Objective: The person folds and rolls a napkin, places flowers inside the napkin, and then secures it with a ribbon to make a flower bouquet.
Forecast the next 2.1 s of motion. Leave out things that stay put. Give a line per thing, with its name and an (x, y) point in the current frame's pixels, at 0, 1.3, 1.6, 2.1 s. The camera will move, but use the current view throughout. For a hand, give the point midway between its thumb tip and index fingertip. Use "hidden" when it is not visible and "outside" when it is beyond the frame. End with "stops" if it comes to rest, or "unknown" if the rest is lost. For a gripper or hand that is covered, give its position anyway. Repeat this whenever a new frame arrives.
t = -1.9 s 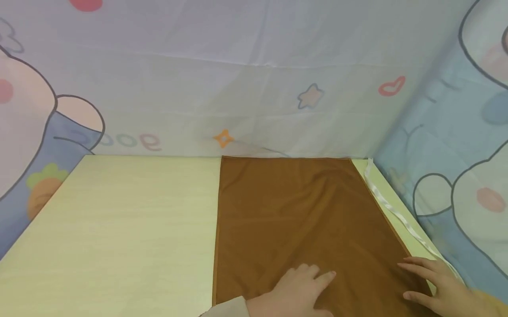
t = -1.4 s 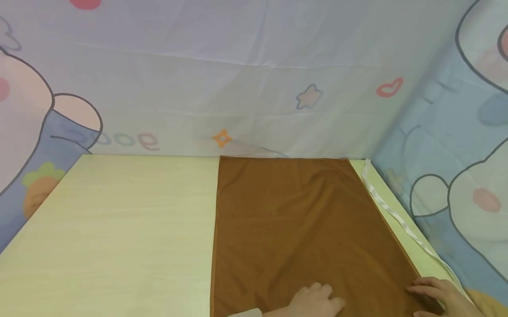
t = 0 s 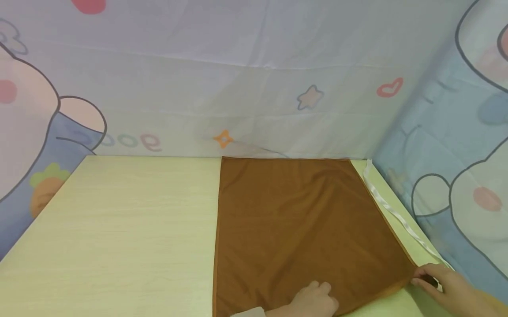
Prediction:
brown cloth napkin: (302, 229) (286, 222) (284, 218) (280, 212)
left hand: (328, 306) (300, 266) (290, 255) (278, 242)
right hand: (398, 273) (352, 197) (338, 185) (317, 172)

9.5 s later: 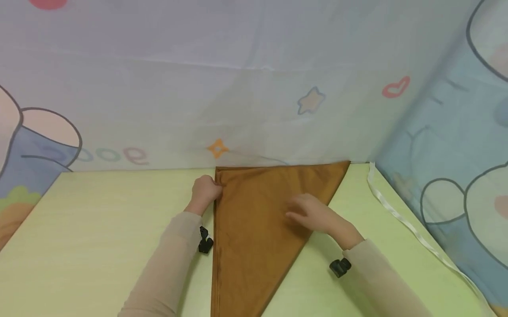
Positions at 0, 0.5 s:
right hand: (283, 206) (295, 222)

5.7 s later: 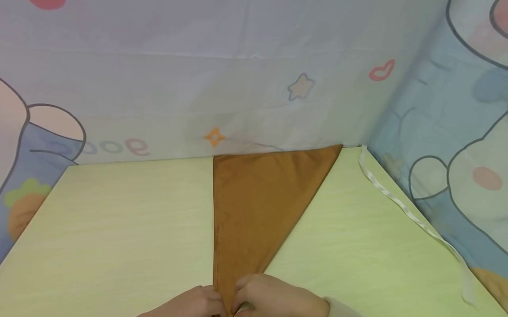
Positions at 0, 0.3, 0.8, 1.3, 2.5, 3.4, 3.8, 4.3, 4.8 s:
left hand: (225, 315) (225, 315) outside outside (224, 307) (224, 306) (224, 302) (225, 298) (228, 296)

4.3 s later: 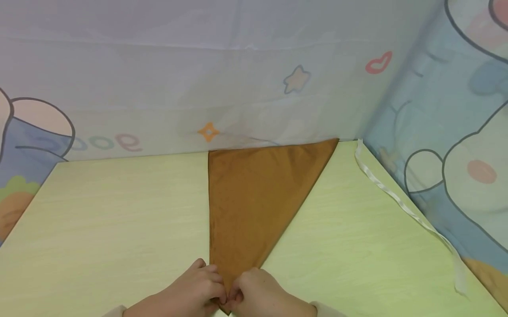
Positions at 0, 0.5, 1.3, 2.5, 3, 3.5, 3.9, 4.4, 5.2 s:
left hand: (221, 295) (224, 293) (228, 287) (230, 282) (229, 280) (229, 280) (231, 278) (233, 276) (236, 270)
right hand: (231, 297) (233, 295) (231, 296) (237, 290) (238, 290) (238, 289) (236, 285) (239, 283) (241, 279)

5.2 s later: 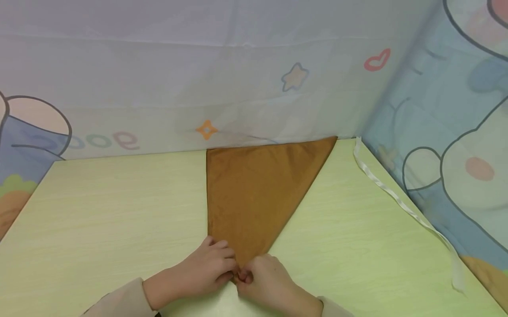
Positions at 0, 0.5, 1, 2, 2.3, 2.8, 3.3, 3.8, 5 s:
left hand: (234, 268) (235, 266) (237, 262) (241, 254) (241, 255) (243, 251) (241, 249) (245, 248) (250, 239)
right hand: (239, 277) (242, 274) (242, 268) (250, 265) (249, 265) (251, 261) (254, 259) (254, 250) (255, 246)

